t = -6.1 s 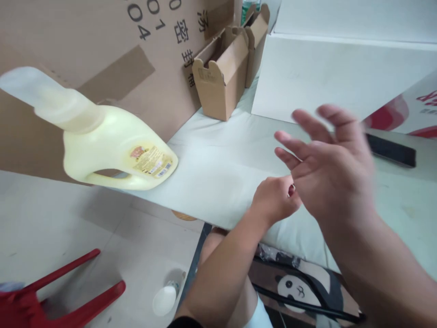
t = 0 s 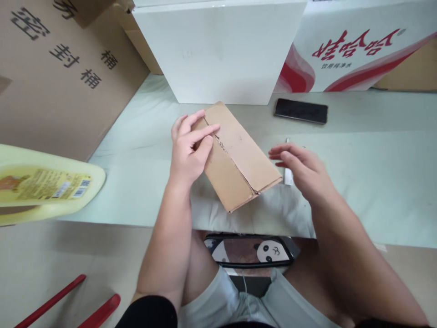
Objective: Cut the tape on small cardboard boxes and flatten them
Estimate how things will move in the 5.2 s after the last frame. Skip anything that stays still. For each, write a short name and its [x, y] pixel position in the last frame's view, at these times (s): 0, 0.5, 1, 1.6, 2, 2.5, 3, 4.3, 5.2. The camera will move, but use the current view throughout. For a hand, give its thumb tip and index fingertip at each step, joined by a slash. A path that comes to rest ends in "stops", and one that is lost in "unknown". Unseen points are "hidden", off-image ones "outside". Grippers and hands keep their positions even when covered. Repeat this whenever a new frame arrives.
small cardboard box with zipper tear strip: [236, 158] [228, 147] [256, 132] [252, 150] [253, 152] [282, 166] [275, 165] stops
white utility knife: [288, 171] [288, 171] [288, 171] [286, 157] [285, 153] [432, 106] [344, 184] [335, 185] [340, 190]
left hand: [209, 135]/[216, 127] [182, 128]/[181, 116] unknown
right hand: [278, 152]/[269, 155] [287, 160]/[267, 142] [292, 159]/[282, 142] [288, 156]/[278, 155] [286, 165]/[289, 150] [400, 146]/outside [299, 165]/[295, 160] [296, 169]/[292, 165] [302, 172]/[295, 171]

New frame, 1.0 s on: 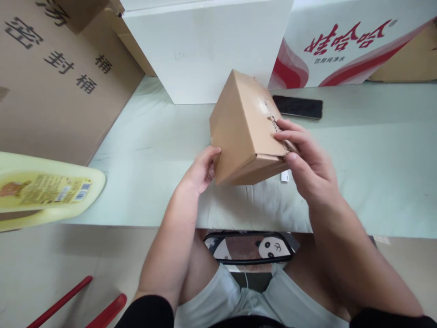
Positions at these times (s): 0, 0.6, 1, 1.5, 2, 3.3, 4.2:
small cardboard box with zipper tear strip: [247, 130] [245, 149] [246, 150] [274, 164] [267, 163] stops
white utility knife: [285, 175] [282, 156] [281, 150] [407, 100] [332, 179] [324, 180] [329, 185]
right hand: [282, 156]/[273, 139] [280, 153]/[271, 152] [283, 161]/[285, 146] [380, 140]/[415, 125] [289, 162]/[286, 157] [287, 165]/[284, 162] [293, 168]/[287, 167]

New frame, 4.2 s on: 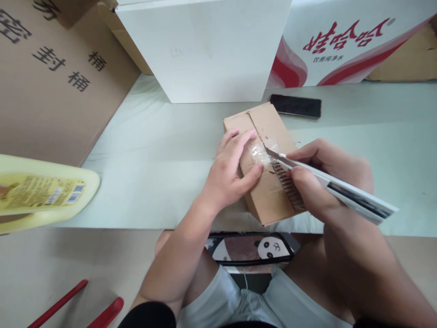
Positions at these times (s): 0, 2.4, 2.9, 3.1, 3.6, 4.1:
small cardboard box with zipper tear strip: [268, 164] [246, 151] [214, 145] [223, 144] [248, 140] [242, 132]
white utility knife: [331, 185] [311, 148] [282, 153] [271, 156] [270, 165] [269, 173]
left hand: [265, 169]/[257, 136] [211, 147]/[220, 134] [138, 139]/[156, 142] unknown
right hand: [294, 168]/[288, 167] [295, 145]/[303, 134] [282, 163]/[273, 143] [277, 158]/[268, 151] [284, 160]/[273, 147] [261, 162]/[282, 142]

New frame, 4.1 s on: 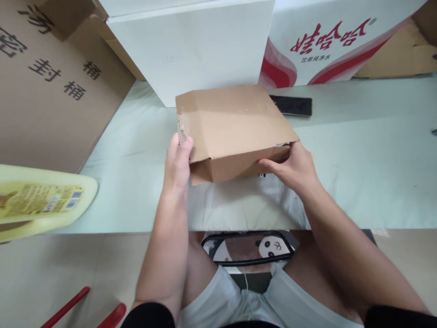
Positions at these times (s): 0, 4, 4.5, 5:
small cardboard box with zipper tear strip: [234, 134] [385, 17] outside outside
left hand: [189, 133]/[193, 139] [233, 186]/[229, 190] [326, 254]/[316, 260] [280, 229]/[260, 240]
right hand: [254, 162]/[274, 142] [432, 108]/[387, 96] outside outside/[426, 49]

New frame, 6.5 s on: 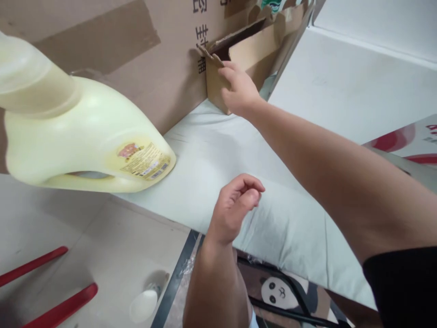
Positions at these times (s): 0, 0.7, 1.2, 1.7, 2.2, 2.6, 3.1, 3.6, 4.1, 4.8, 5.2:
small cardboard box with clear tape: [244, 62] hidden outside outside outside [397, 217] outside outside outside outside outside
left hand: [256, 188]/[259, 192] [366, 178]/[312, 147] [410, 203]/[390, 137] [332, 195]/[326, 143] [353, 184]/[323, 144] [366, 181]/[335, 150] [362, 194]/[334, 148] [359, 189]/[338, 162] [358, 186]/[341, 174] [356, 183]/[340, 170] [360, 183]/[337, 159]
right hand: [226, 90]/[218, 73] outside outside/[431, 322] [395, 266]/outside [396, 245]/[384, 220] outside [408, 250]/[414, 230] [433, 278]/[417, 234] [427, 265]/[403, 240] [408, 255]/[398, 244] [412, 254]/[400, 241]

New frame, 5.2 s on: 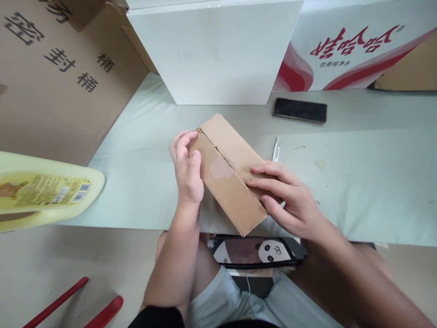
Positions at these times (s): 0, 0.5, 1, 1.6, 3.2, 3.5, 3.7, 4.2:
small cardboard box with clear tape: [230, 173] [230, 173] [230, 174] [231, 173] [265, 147] [267, 141] [268, 148] [257, 153]
left hand: [195, 152]/[196, 134] [213, 152]/[201, 134] [212, 151]/[214, 143] [209, 151]/[212, 142] [220, 149]/[235, 168] [227, 151]/[241, 172] [232, 155]/[236, 177] [211, 154]/[210, 159]
right hand: [263, 194]/[246, 187] [268, 195]/[249, 178] [265, 197]/[247, 190] [266, 203]/[257, 175] [298, 175]/[291, 139] [302, 162]/[276, 144] [300, 153]/[277, 154] [276, 166]/[265, 145]

